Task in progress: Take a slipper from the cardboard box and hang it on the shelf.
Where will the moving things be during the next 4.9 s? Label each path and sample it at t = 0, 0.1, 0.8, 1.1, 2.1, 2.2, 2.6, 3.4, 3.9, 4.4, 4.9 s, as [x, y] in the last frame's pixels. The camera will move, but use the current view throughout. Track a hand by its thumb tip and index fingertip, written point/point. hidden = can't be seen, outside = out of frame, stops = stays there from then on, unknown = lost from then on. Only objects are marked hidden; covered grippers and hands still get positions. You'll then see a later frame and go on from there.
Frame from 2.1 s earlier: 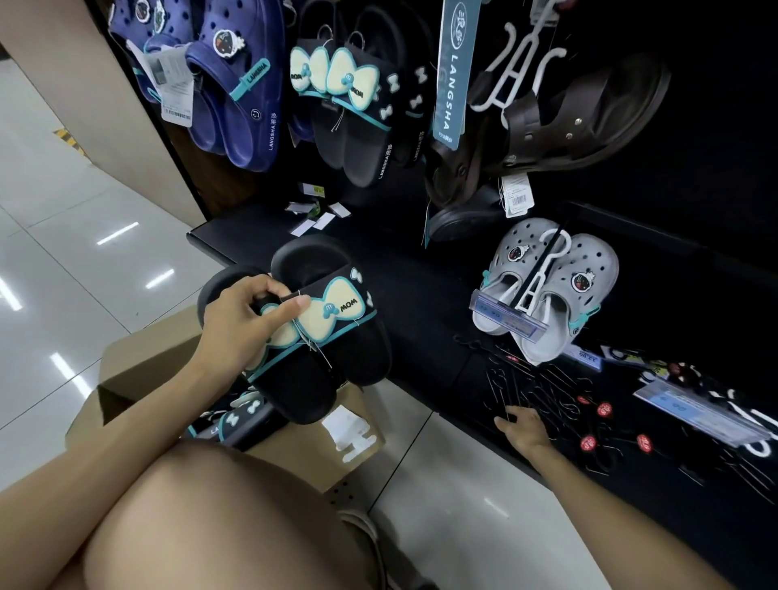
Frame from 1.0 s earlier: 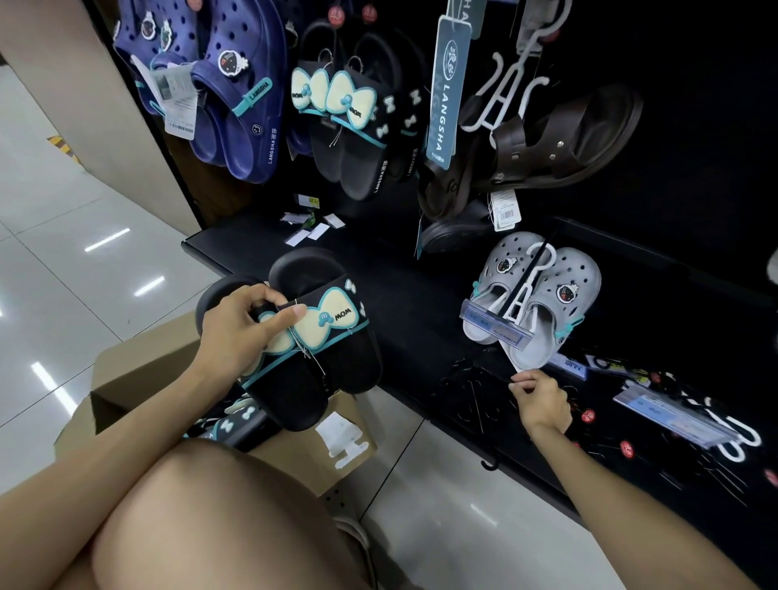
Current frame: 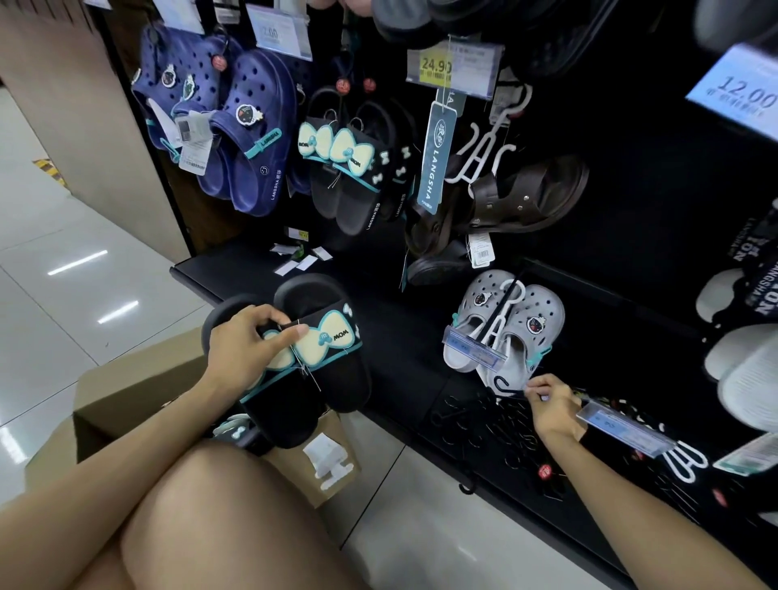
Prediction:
black slipper pair with bows: [294, 358] [292, 359] [268, 345] [239, 342] [294, 328] [299, 330] [307, 330] [314, 332] [314, 336] [312, 345] [265, 341]
black plastic shoe hanger: [515, 401] [512, 404] [370, 428] [369, 439] [365, 468] [369, 470] [370, 473] [384, 490] [394, 504] [397, 482] [373, 408]
left hand: [304, 327]/[289, 328] [303, 326]/[288, 328] [278, 317]/[263, 321] [249, 308]/[234, 313] [317, 305]/[299, 305] [323, 307]/[304, 304] [333, 308]/[315, 305] [341, 313]/[323, 309] [341, 320]/[322, 314] [341, 334]/[318, 325] [288, 316]/[266, 313]
right hand: [527, 394]/[526, 391] [522, 396]/[522, 393] [433, 399]/[415, 405] [395, 458]/[393, 456] [371, 476]/[368, 470] [373, 480]/[370, 473] [365, 480]/[372, 470] [409, 514]/[404, 499] [408, 533]/[415, 522] [412, 516]/[419, 502] [384, 443]/[393, 428]

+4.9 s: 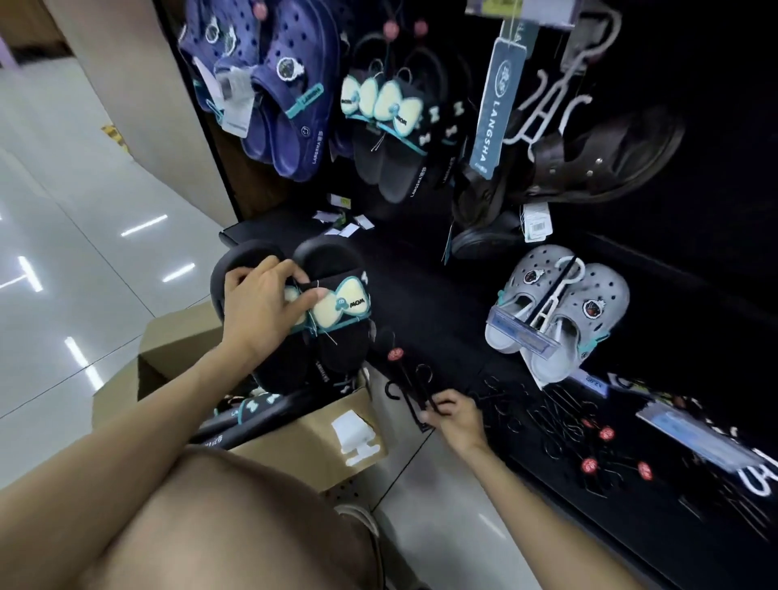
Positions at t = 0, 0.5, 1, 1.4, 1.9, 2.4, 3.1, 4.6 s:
black slipper pair with bows: [301, 311] [156, 300] [83, 317] [80, 329] [109, 316] [95, 318] [102, 336] [143, 358]
black plastic shoe hanger: [408, 383] [302, 265] [167, 230] [124, 301] [138, 278] [133, 284] [116, 312] [139, 337]
left hand: [324, 286]/[303, 283] [153, 255]/[138, 267] [42, 273]/[52, 294] [30, 288]/[37, 297] [58, 296]/[66, 289] [63, 277]/[70, 282] [84, 276]/[91, 306] [142, 317]/[114, 335]
right hand: [418, 419]/[429, 405] [323, 305]/[331, 289] [195, 280]/[191, 265] [180, 310]/[172, 302] [180, 300]/[176, 293] [175, 304]/[174, 293] [160, 327]/[167, 313] [193, 321]/[199, 311]

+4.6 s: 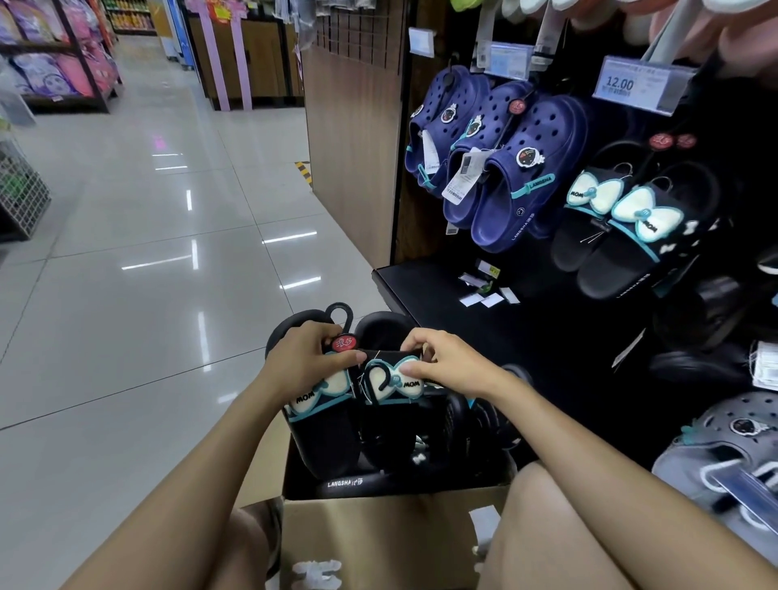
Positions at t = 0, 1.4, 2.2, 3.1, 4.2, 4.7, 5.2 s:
black slipper pair with bows: [353, 389] [369, 374] [372, 389] [424, 380] [564, 307] [604, 260] [605, 232]
black plastic shoe hanger: [355, 369] [364, 352] [375, 346] [432, 339] [587, 257] [628, 204] [635, 171]
left hand: [365, 353]/[338, 361] [374, 330]/[350, 349] [384, 325]/[368, 338] [416, 350]/[422, 340] [536, 266]/[550, 240] [573, 217]/[578, 202] [574, 198]/[578, 182]
right hand: [399, 368]/[405, 360] [412, 339]/[415, 344] [397, 323]/[394, 307] [438, 301]/[439, 306] [608, 205]/[626, 233] [653, 151]/[663, 169] [665, 118]/[672, 142]

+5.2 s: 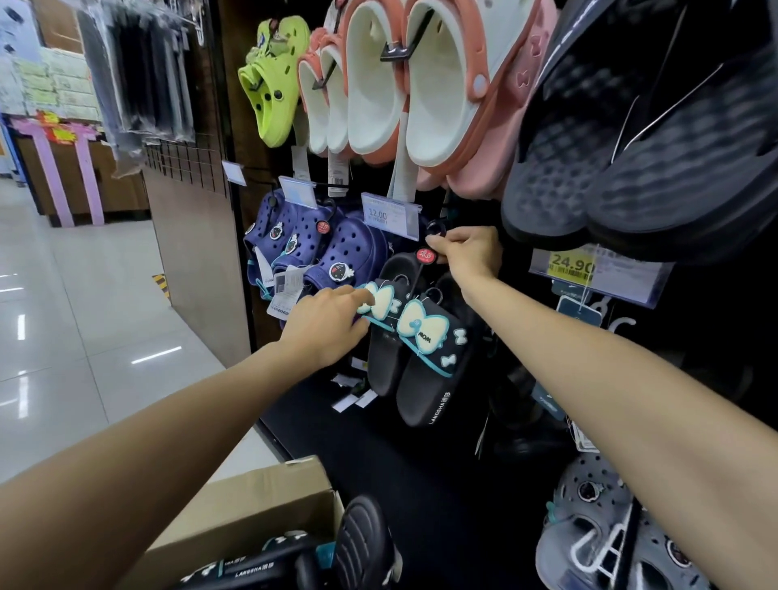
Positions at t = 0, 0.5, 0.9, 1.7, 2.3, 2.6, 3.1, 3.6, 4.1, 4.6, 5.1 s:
black slipper pair with bows: [408, 338] [418, 327] [424, 325] stops
left hand: [366, 313]/[371, 296] [379, 303]/[381, 289] [392, 299]/[392, 282] [400, 329]/[400, 292] [286, 392]/[288, 369] [194, 462]/[206, 441] outside/[159, 569] outside/[225, 568] outside outside outside
right hand: [427, 236]/[439, 255] [440, 237]/[447, 247] [436, 234]/[444, 242] [441, 247]/[447, 243] [359, 336]/[357, 332] [280, 431]/[274, 423] [265, 542]/[257, 530] [306, 545]/[298, 526] outside outside [237, 586]/outside

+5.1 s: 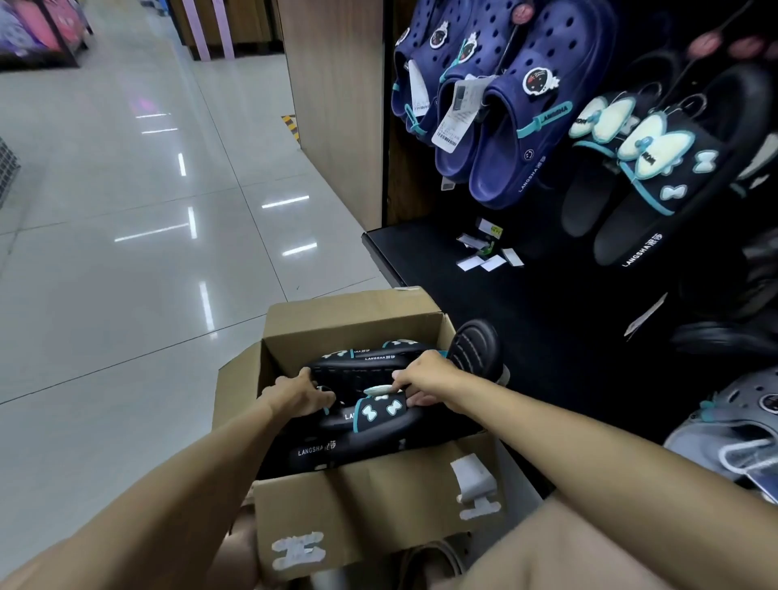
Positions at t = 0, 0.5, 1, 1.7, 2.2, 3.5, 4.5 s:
black slipper pair with bows: [350, 423] [344, 356] [378, 327] [376, 285] [385, 287] [400, 288] [386, 343]
left hand: [334, 395]/[308, 380] [325, 331]/[295, 297] [381, 305]/[364, 255] [370, 265]/[319, 249] [384, 267]/[345, 237] [329, 258]/[288, 244] [391, 321]/[382, 284]
right hand: [394, 379]/[396, 386] [398, 328]/[410, 338] [402, 323]/[431, 334] [409, 289]/[462, 259] [413, 292]/[467, 279] [481, 285]/[527, 282] [436, 346]/[416, 284]

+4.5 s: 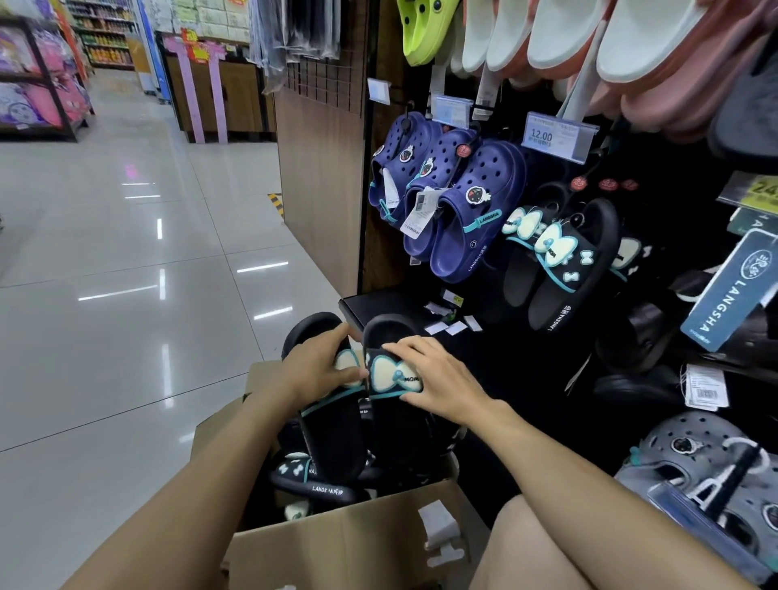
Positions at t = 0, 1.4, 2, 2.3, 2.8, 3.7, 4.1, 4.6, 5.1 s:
black slipper pair with bows: [362, 392] [403, 367] [543, 426] [537, 485] [541, 535] [555, 541] [558, 538] [537, 511] [509, 401]
black plastic shoe hanger: hidden hidden outside outside outside outside outside outside [639, 585]
left hand: [367, 371]/[360, 341] [430, 361]/[401, 337] [576, 423]/[547, 395] [583, 475]/[544, 447] [574, 516]/[540, 495] [588, 525]/[557, 505] [591, 522]/[559, 499] [569, 489]/[537, 476] [545, 391]/[508, 369]
right hand: [403, 394]/[387, 342] [457, 365]/[461, 330] [586, 493]/[581, 487] [600, 573]/[599, 573] outside outside outside outside [622, 497]/[619, 508]

